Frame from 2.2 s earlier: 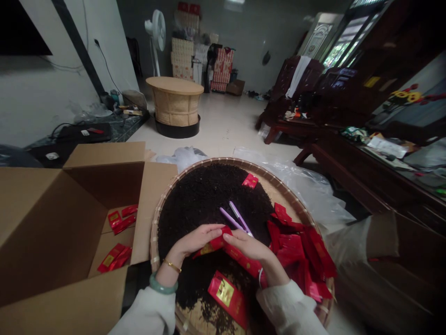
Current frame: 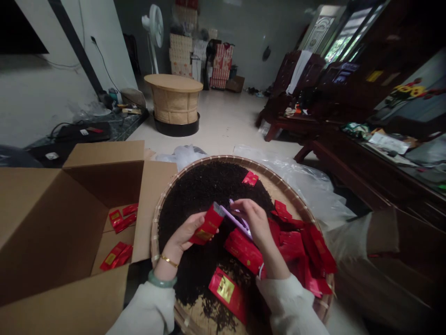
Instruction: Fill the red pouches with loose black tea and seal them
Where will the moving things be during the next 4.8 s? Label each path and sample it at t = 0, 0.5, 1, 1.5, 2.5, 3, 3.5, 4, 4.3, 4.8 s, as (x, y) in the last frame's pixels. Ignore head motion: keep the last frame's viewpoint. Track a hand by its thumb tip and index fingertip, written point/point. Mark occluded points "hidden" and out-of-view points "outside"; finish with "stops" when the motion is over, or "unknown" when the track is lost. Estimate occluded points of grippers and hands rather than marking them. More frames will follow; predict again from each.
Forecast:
red tea pouch with gold label: (208, 225) (198, 218) (198, 218) (200, 220) (207, 225) (207, 225) (202, 223) (203, 222) stops
left hand: (205, 219)/(218, 219) (187, 206)/(209, 211) (188, 208)/(208, 212) (189, 211)/(208, 213) (205, 219)/(217, 215) (201, 217)/(216, 215) (194, 212)/(211, 213) (195, 212)/(209, 215) (198, 214)/(211, 216) (199, 215)/(213, 215)
right hand: (238, 204)/(227, 207) (204, 251)/(200, 227) (216, 244)/(205, 233) (218, 242)/(210, 232) (227, 219)/(214, 207) (226, 210)/(213, 205) (218, 264)/(204, 234) (222, 236)/(218, 228) (233, 212)/(231, 203) (222, 211)/(215, 207)

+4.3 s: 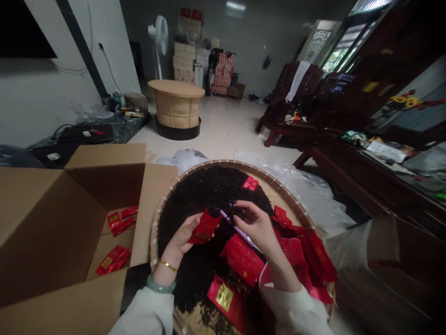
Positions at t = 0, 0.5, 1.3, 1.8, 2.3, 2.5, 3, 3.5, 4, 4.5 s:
red tea pouch with gold label: (205, 227) (206, 226) (205, 230) (215, 234) (220, 227) (218, 230) (217, 237) (214, 242) stops
left hand: (199, 218)/(212, 220) (200, 219)/(213, 219) (202, 219)/(213, 223) (221, 236)/(226, 223) (225, 236)/(224, 238) (224, 244)/(226, 234) (221, 245)/(223, 244) (214, 224)/(221, 243) (213, 228)/(224, 236) (197, 246)/(223, 232)
right hand: (234, 217)/(232, 208) (223, 215)/(216, 211) (206, 239)/(205, 226) (218, 218)/(227, 233) (225, 206)/(228, 222) (220, 209)/(227, 228) (227, 237)/(218, 238) (222, 237)/(219, 241) (228, 231)/(219, 232) (227, 213)/(224, 209)

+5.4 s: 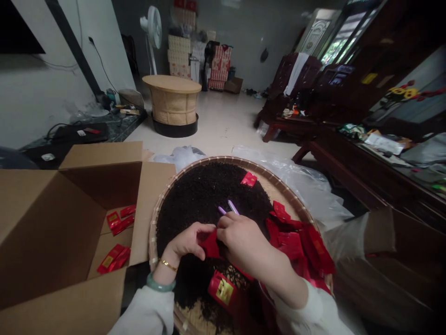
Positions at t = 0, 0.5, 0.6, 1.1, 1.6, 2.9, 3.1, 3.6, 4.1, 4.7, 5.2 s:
red tea pouch with gold label: (210, 244) (210, 240) (208, 239) (211, 240) (205, 245) (212, 232) (210, 231) (208, 228) (208, 228) (212, 239) (207, 239)
left hand: (201, 261)/(225, 238) (196, 257)/(221, 235) (194, 256)/(221, 233) (202, 251)/(217, 239) (190, 261)/(218, 241) (219, 236)/(222, 219) (211, 215)/(219, 214) (210, 214)/(215, 209) (210, 216)/(212, 214) (212, 217)/(211, 222) (219, 231)/(219, 224)
right hand: (221, 245)/(219, 243) (221, 226)/(218, 224) (227, 217)/(221, 207) (218, 241)/(215, 241) (230, 209)/(223, 199) (212, 217)/(221, 226) (212, 217)/(215, 222) (214, 215)/(219, 201) (215, 214)/(221, 218) (214, 218)/(216, 220) (217, 212)/(214, 213)

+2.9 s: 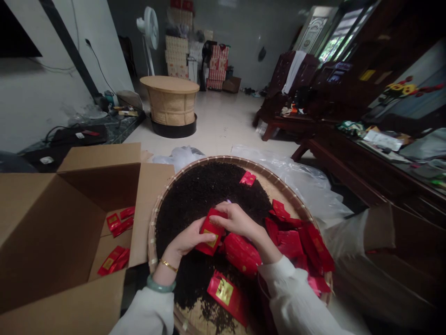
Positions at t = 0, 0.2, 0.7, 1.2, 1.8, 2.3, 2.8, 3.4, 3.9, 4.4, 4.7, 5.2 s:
red tea pouch with gold label: (210, 233) (208, 232) (206, 229) (206, 228) (211, 239) (206, 239) (206, 236) (206, 246) (206, 244) (204, 235) stops
purple heat sealer: (228, 211) (228, 211) (228, 211) (228, 211) (228, 211) (228, 211) (229, 212) (213, 224) (213, 220) (217, 210) (215, 215) (215, 214)
left hand: (217, 236)/(221, 219) (209, 216)/(218, 214) (208, 214)/(214, 209) (209, 216)/(210, 214) (210, 217)/(210, 222) (217, 231)/(217, 224) (216, 228)/(217, 220) (219, 240)/(220, 229) (220, 243)/(220, 232) (203, 209)/(220, 224) (204, 213)/(221, 225) (204, 214)/(219, 225)
right hand: (210, 217)/(220, 226) (210, 217)/(214, 222) (212, 216)/(217, 201) (213, 215)/(219, 218) (213, 218)/(214, 220) (215, 212)/(213, 213) (230, 217)/(233, 205) (215, 229)/(211, 222) (216, 223)/(212, 222) (219, 214)/(215, 209) (217, 220)/(214, 214) (215, 218)/(211, 216)

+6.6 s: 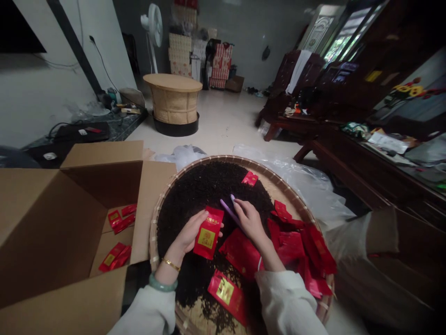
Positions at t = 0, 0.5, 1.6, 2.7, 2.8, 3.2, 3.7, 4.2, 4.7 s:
red tea pouch with gold label: (208, 234) (208, 243) (133, 213) (113, 257) stops
red tea pouch with gold label: hidden hidden hidden (239, 236) (236, 232) (211, 227) (202, 229) (197, 230) (197, 235)
purple heat sealer: (233, 211) (247, 215) stops
left hand: (211, 211)/(215, 214) (214, 217)/(212, 222) (182, 201)/(192, 198) (213, 218)/(217, 217) (220, 226)/(222, 222) (210, 216)/(216, 214) (209, 212)/(213, 214) (206, 208)/(209, 217) (210, 214)/(213, 228)
right hand: (231, 207)/(229, 203) (214, 218)/(214, 224) (214, 208)/(201, 197) (243, 231)/(242, 231) (235, 227)/(234, 226) (215, 216)/(211, 197) (213, 206)/(208, 201) (208, 214)/(207, 219) (210, 218)/(209, 221)

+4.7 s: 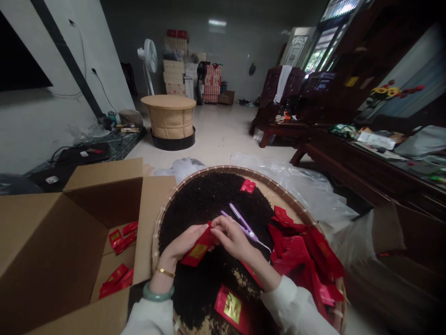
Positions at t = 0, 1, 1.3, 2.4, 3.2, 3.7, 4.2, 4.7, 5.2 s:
red tea pouch with gold label: (199, 248) (211, 248) (205, 257) (194, 230) (195, 229) (199, 232) (201, 234) (202, 231) (203, 227)
left hand: (211, 224)/(215, 239) (218, 237)/(226, 236) (220, 241)/(227, 237) (189, 207)/(207, 217) (188, 206)/(207, 215) (194, 210)/(206, 220) (200, 216)/(210, 225) (202, 222)/(210, 228) (205, 229)/(209, 224)
right hand: (212, 228)/(211, 232) (209, 249)/(212, 263) (216, 244)/(215, 263) (222, 234)/(220, 223) (220, 252)/(211, 233) (222, 231)/(220, 220) (225, 204)/(228, 200) (212, 209)/(212, 204) (214, 217)/(203, 210)

